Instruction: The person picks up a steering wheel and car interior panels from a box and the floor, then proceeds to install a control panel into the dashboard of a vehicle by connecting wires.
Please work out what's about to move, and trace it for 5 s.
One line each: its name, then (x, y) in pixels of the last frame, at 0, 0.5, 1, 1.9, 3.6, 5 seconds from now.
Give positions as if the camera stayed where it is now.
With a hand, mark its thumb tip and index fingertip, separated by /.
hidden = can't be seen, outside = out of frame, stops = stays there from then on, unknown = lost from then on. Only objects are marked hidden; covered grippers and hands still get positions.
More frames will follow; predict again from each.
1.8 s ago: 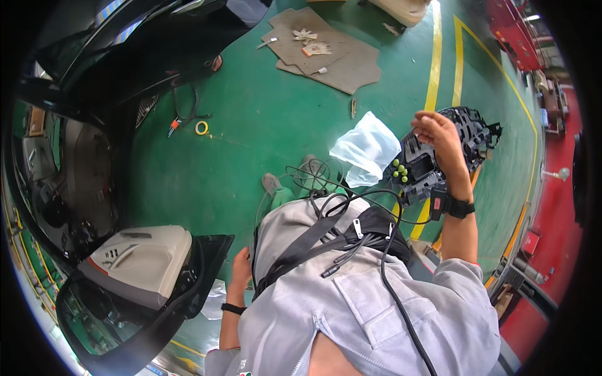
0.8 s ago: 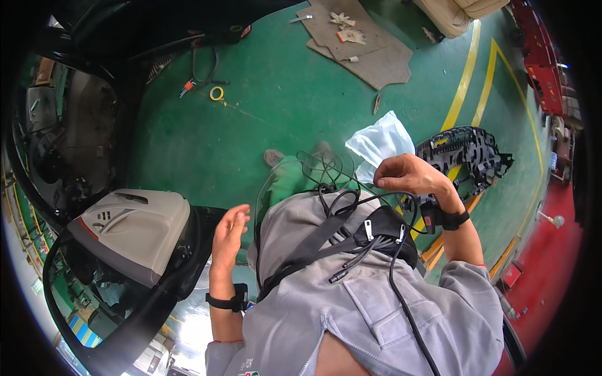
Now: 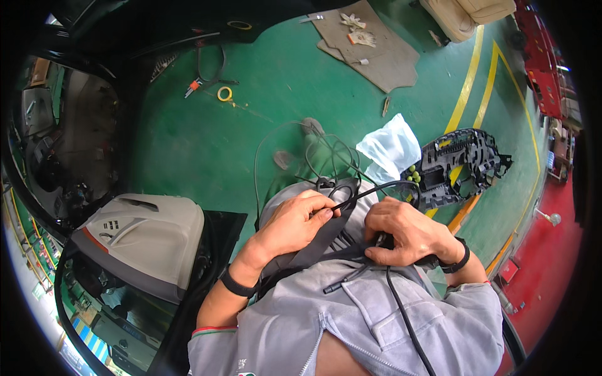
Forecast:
left hand: (330, 212)/(333, 210) (311, 178)/(316, 183) (319, 218)/(317, 205) (275, 201)/(282, 187) (237, 212)/(248, 211) (177, 220)/(181, 223)
right hand: (373, 253)/(375, 238) (379, 231)/(371, 216) (388, 198)/(379, 188) (394, 194)/(393, 192) (206, 89)/(210, 86) (107, 60)/(106, 63)

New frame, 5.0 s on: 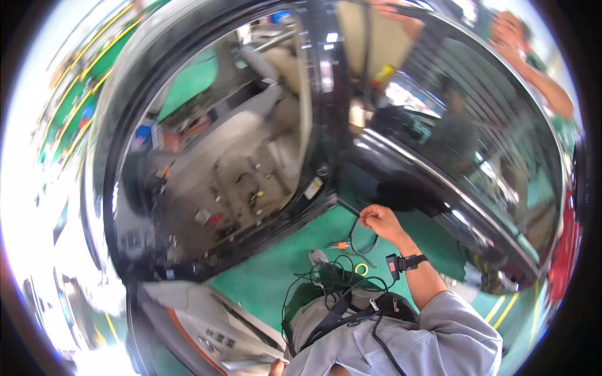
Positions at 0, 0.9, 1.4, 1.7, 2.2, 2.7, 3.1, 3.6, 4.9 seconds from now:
steering wheel with wood trim: hidden hidden hidden (486, 182) (486, 182) (486, 182) (486, 182) (486, 182) (502, 183)
left hand: (280, 352)/(282, 356) (333, 253)/(329, 254) (398, 259)/(389, 258) (480, 303)/(478, 302) (493, 273)/(489, 274) (453, 245)/(451, 249) (470, 219)/(470, 225) (484, 208)/(482, 213) (489, 222)/(487, 220)
right hand: (369, 221)/(362, 219) (426, 361)/(429, 356) outside outside (460, 375)/(462, 372) (521, 301)/(521, 297) (537, 267)/(535, 265) (531, 211)/(529, 210) (510, 186)/(511, 188)

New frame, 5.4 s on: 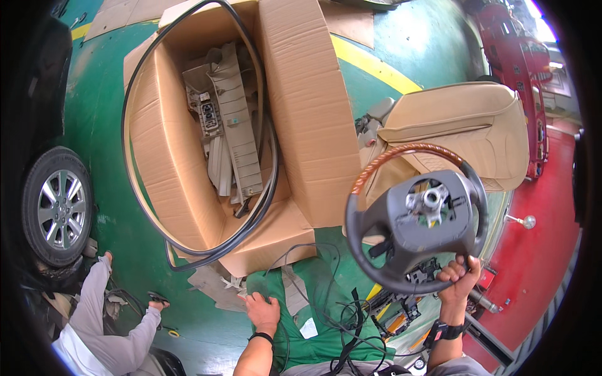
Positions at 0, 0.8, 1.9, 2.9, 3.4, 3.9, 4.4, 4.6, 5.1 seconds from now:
steering wheel with wood trim: (420, 216) (390, 202) hidden (377, 209) stops
long gray pillar trim: (236, 122) (236, 122) (247, 121) (280, 159) (282, 150) (275, 143) stops
left hand: (270, 299)/(260, 298) (273, 300)/(262, 300) (276, 307)/(266, 310) (279, 303)/(269, 304) (273, 298)/(265, 300) (275, 298)/(265, 299) (277, 299)/(268, 300) (276, 298)/(267, 299) (275, 303)/(267, 306)
right hand: (472, 253)/(464, 259) (380, 241)/(376, 240) (246, 185)/(253, 182) (312, 218)/(315, 224) (311, 219)/(321, 219) (328, 226)/(332, 219) (300, 248)/(303, 241) (302, 245)/(306, 239) (236, 172)/(234, 177)

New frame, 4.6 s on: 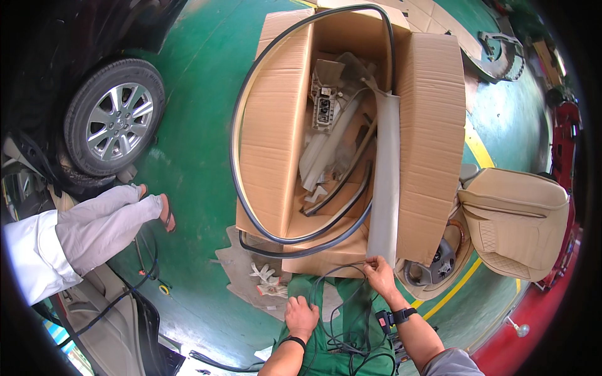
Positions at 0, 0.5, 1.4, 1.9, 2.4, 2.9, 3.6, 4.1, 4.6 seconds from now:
gray switch control panel with wood accent: (325, 98) (325, 98) (340, 151) (362, 267) (334, 365) outside outside hidden outside
left hand: (313, 306)/(303, 303) (310, 310)/(301, 310) (308, 308)/(300, 310) (321, 307)/(312, 308) (306, 365)/(304, 341) outside outside unknown
right hand: (366, 265)/(369, 261) (338, 174)/(334, 178) (372, 184)/(365, 186) (420, 294)/(415, 295) (432, 326)/(420, 323) outside outside unknown

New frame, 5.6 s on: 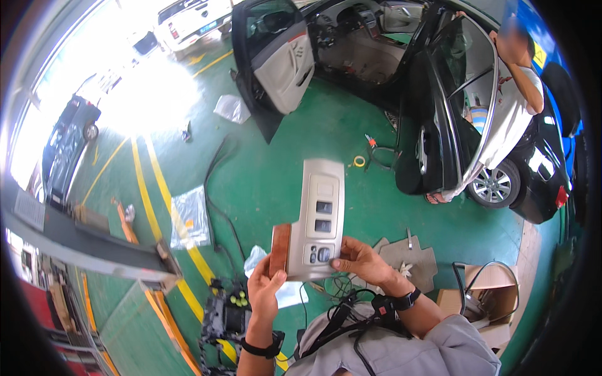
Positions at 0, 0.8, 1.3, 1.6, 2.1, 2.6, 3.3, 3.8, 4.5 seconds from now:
gray switch control panel with wood accent: (311, 230) (315, 73) (332, 38) (336, 24) (332, 17) (332, 18) (332, 26) stops
left hand: (284, 272)/(278, 254) (301, 122)/(296, 109) (330, 78)/(332, 63) (330, 54)/(329, 44) (328, 37)/(326, 29) (325, 30)/(312, 28) (327, 36)/(318, 35) (331, 38)/(320, 41) (328, 33)/(323, 43)
right hand: (335, 263)/(327, 246) (330, 123)/(331, 123) (348, 71)/(344, 80) (352, 51)/(345, 61) (348, 37)/(345, 46) (344, 33)/(343, 40) (345, 37)/(343, 42) (347, 36)/(344, 41) (345, 31)/(342, 38)

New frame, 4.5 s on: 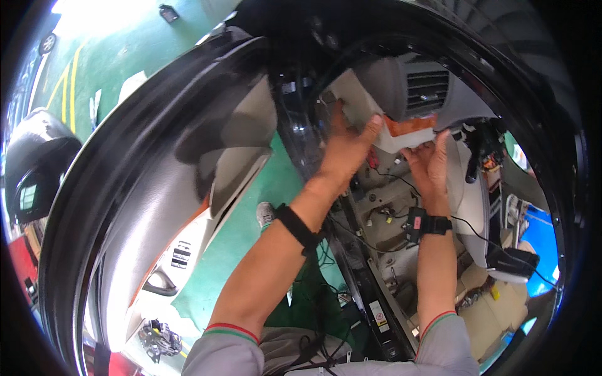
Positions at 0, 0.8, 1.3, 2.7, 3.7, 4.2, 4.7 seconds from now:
gray switch control panel with wood accent: (395, 130) (395, 129) (398, 128) (431, 188) (431, 188) hidden hidden
left hand: (380, 119)/(339, 109) (267, 238)/(263, 228) (221, 273)/(220, 262) (211, 252)/(204, 232) (274, 251)/(273, 232) (291, 273)/(292, 260) (289, 333)/(292, 328)
right hand: (447, 131)/(421, 124) (442, 138)/(406, 125) (435, 139)/(399, 129) outside outside outside (167, 371)/(169, 370)

